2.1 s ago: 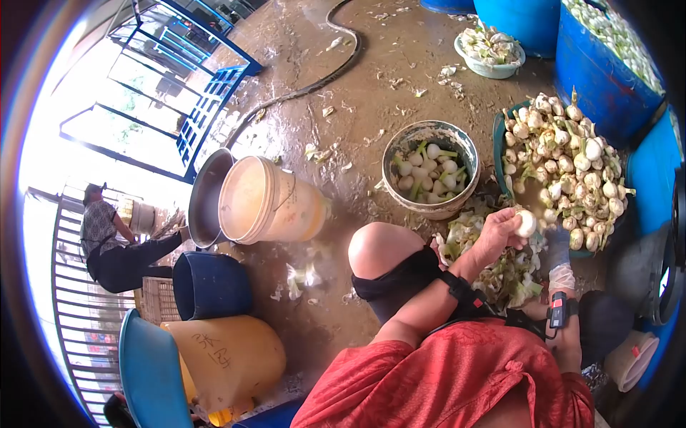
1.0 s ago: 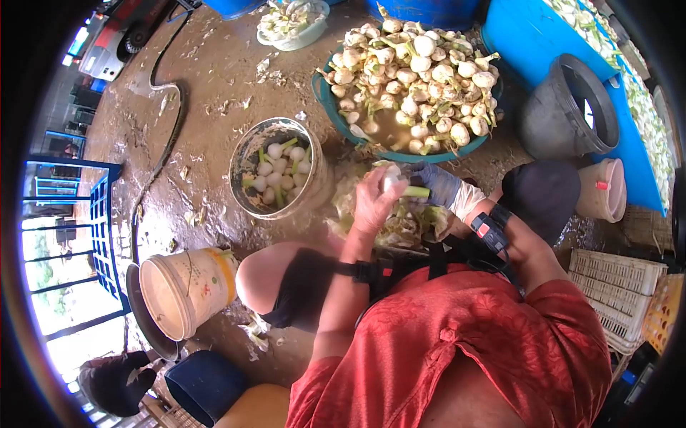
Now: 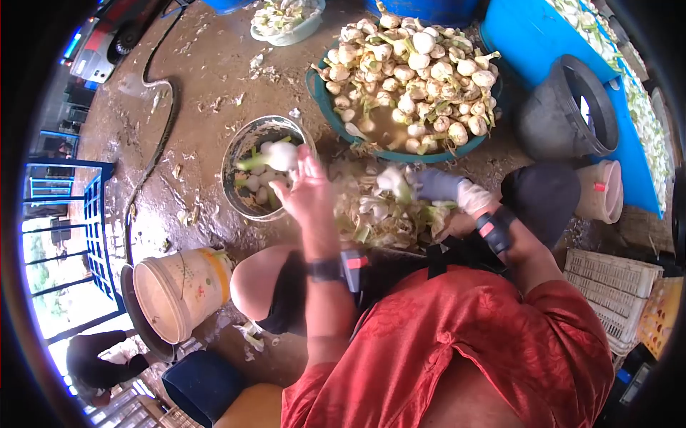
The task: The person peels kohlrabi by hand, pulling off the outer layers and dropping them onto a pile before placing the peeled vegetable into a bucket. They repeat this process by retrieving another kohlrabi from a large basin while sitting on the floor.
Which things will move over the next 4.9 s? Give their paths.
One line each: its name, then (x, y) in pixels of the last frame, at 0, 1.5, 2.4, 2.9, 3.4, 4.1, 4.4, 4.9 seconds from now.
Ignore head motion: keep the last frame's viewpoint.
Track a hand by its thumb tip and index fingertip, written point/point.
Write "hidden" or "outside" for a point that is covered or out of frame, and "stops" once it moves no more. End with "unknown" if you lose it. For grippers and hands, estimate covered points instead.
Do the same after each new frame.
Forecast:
white bulb with green stalk: hidden (369, 163) (363, 171) (372, 182) (384, 182) (379, 175) (361, 179) (363, 184)
small paring knife: hidden (390, 156) (389, 168) (389, 174) (413, 177) (409, 177) (393, 174) (393, 175)
left hand: (275, 179)/(292, 155) (365, 164)/(369, 154) (336, 166)/(361, 152) (369, 172)/(377, 169) (380, 193)/(386, 168) (372, 179)/(368, 154) (366, 172)/(360, 160) (350, 168)/(359, 165)
right hand: (414, 193)/(410, 185) (382, 154)/(378, 145) (420, 134)/(419, 135) (386, 184)/(379, 174) (402, 178)/(395, 174) (402, 161)/(387, 165) (386, 184)/(382, 179) (389, 188)/(380, 165)

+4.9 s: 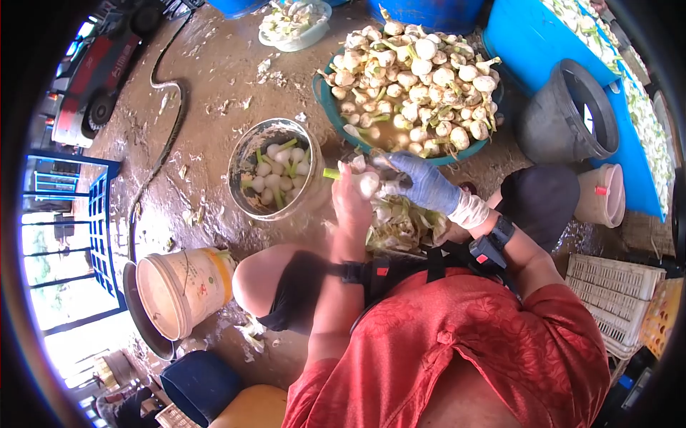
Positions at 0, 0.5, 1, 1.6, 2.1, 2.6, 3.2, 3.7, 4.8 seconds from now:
white bulb with green stalk: (366, 183) (365, 188) (367, 190) (364, 188) (366, 161) hidden hidden hidden hidden
white bulb with green stalk: hidden hidden hidden hidden hidden hidden (389, 138) (384, 154) (378, 173)
left hand: (353, 168)/(362, 165) (347, 163)/(362, 166) (350, 163)/(367, 170) (343, 168)/(359, 171) (366, 161)/(367, 157) (403, 182)/(405, 190) (395, 167)/(390, 167) (397, 162)/(375, 149) (359, 165)/(376, 161)
right hand: (390, 188)/(382, 165) (383, 190)/(383, 180) (385, 190)/(384, 183) (390, 186)/(385, 168) (416, 183)/(410, 184) (484, 58)/(478, 68) (390, 124)/(389, 124) (400, 124)/(394, 146) (398, 167)/(396, 162)

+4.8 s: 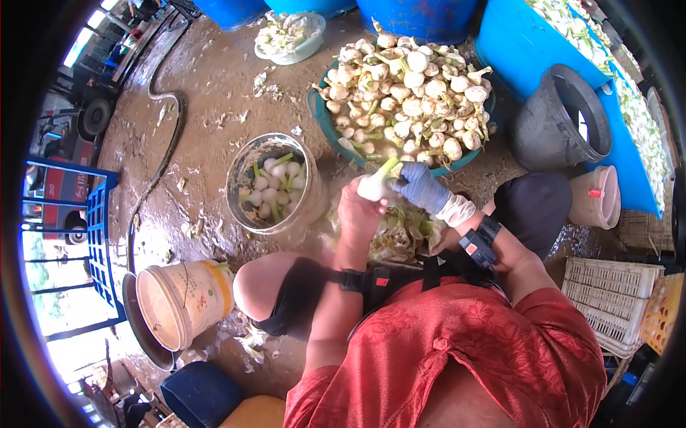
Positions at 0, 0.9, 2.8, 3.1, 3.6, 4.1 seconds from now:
white bulb with green stalk: (372, 187) (376, 188) (369, 189) (393, 204) hidden hidden
left hand: (353, 180)/(369, 176) (376, 181)/(373, 176) (376, 188)/(369, 180) (398, 189)/(400, 200) (403, 192)/(405, 195) (394, 192)/(391, 189)
right hand: (391, 181)/(389, 176) (398, 172)/(399, 164) (401, 190)/(393, 166) (420, 202)/(408, 185) (484, 61)/(483, 59) (391, 139)/(384, 126)

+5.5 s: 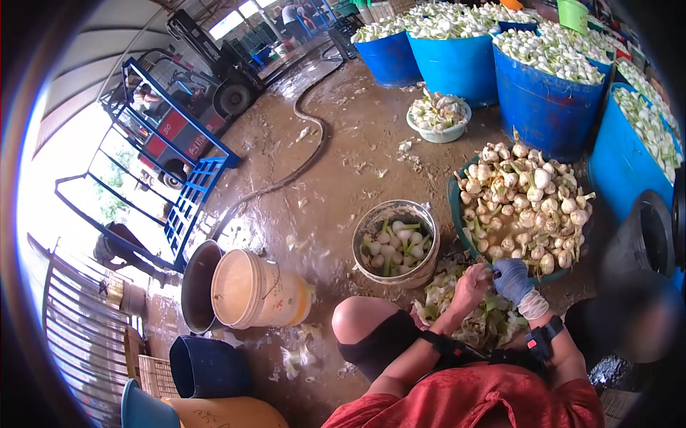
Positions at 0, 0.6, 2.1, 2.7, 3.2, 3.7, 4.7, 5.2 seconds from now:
white bulb with green stalk: (485, 274) (488, 280) (486, 283) (483, 280) (486, 288) (481, 284) hidden hidden
left hand: (484, 283)/(483, 265) (487, 288)/(484, 271) (492, 280)/(491, 279) (490, 282)/(489, 275) (481, 276)/(489, 273) (480, 277)/(481, 278) (503, 278)/(500, 283) (485, 256)/(488, 260)
right hand: (497, 273)/(498, 272) (498, 279)/(499, 277) (494, 286)/(490, 283) (495, 283)/(499, 280) (503, 271)/(502, 267) (488, 296)/(494, 271) (513, 246)/(507, 234) (499, 243)/(499, 228)

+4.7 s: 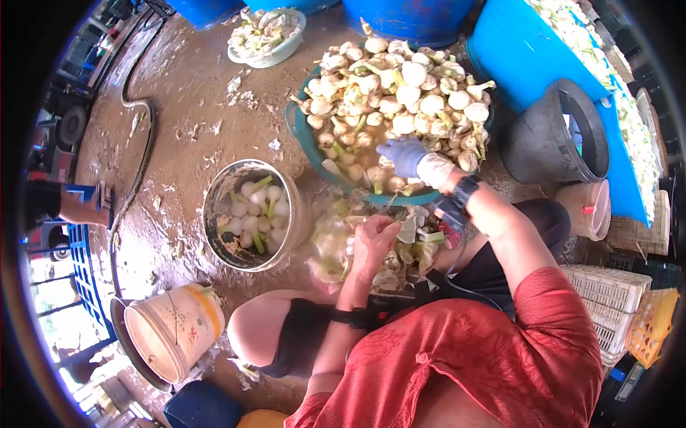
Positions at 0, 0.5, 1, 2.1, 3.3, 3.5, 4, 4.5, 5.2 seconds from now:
white bulb with green stalk: hidden (370, 169) (363, 219) (379, 238) (374, 234) (380, 245) (365, 227) (372, 231) (386, 240)
left hand: (397, 224)/(395, 228) (362, 206)/(368, 204) (348, 218)/(363, 213) (385, 240)/(384, 227) (361, 227)/(380, 229) (374, 243)/(387, 244) (377, 230)/(363, 223) (385, 235)/(364, 215) (391, 252)/(383, 231)
right hand: (396, 166)/(384, 152) (375, 176)/(370, 157) (369, 213)/(363, 205) (386, 222)/(381, 216) (386, 228)/(384, 218) (387, 238)/(383, 228) (387, 224)/(388, 215) (389, 237)/(382, 223) (399, 220)/(399, 216)

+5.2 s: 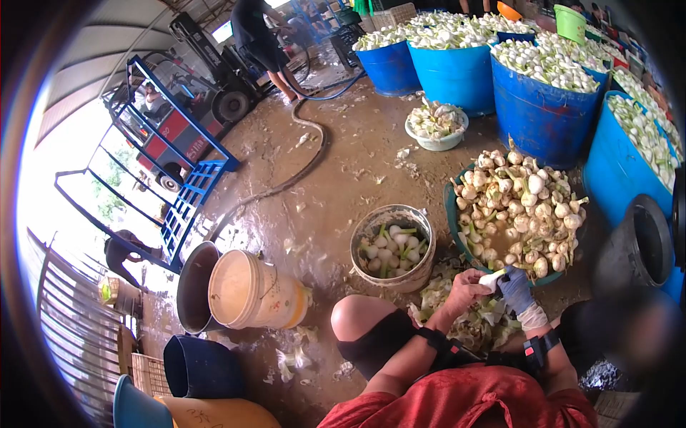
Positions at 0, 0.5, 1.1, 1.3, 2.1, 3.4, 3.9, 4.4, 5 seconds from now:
white bulb with green stalk: (489, 281) (493, 280) (468, 274) (435, 253) hidden hidden hidden hidden hidden
white bulb with green stalk: hidden hidden hidden hidden (481, 251) (481, 271) (482, 278) (480, 274) (482, 287)
left hand: (489, 289)/(488, 277) (487, 286)/(494, 275) (456, 263)/(464, 265) (421, 253)/(443, 249) (462, 252)/(472, 255) (481, 275)/(479, 262) (484, 285)/(482, 271) (474, 271)/(479, 262) (481, 273)/(488, 278)
right hand: (499, 279)/(500, 276) (506, 276)/(502, 281) (496, 312)/(498, 310) (492, 291)/(494, 288) (494, 258)/(492, 257) (498, 277)/(499, 270) (500, 274)/(500, 273) (505, 289)/(501, 289) (491, 287)/(493, 285)

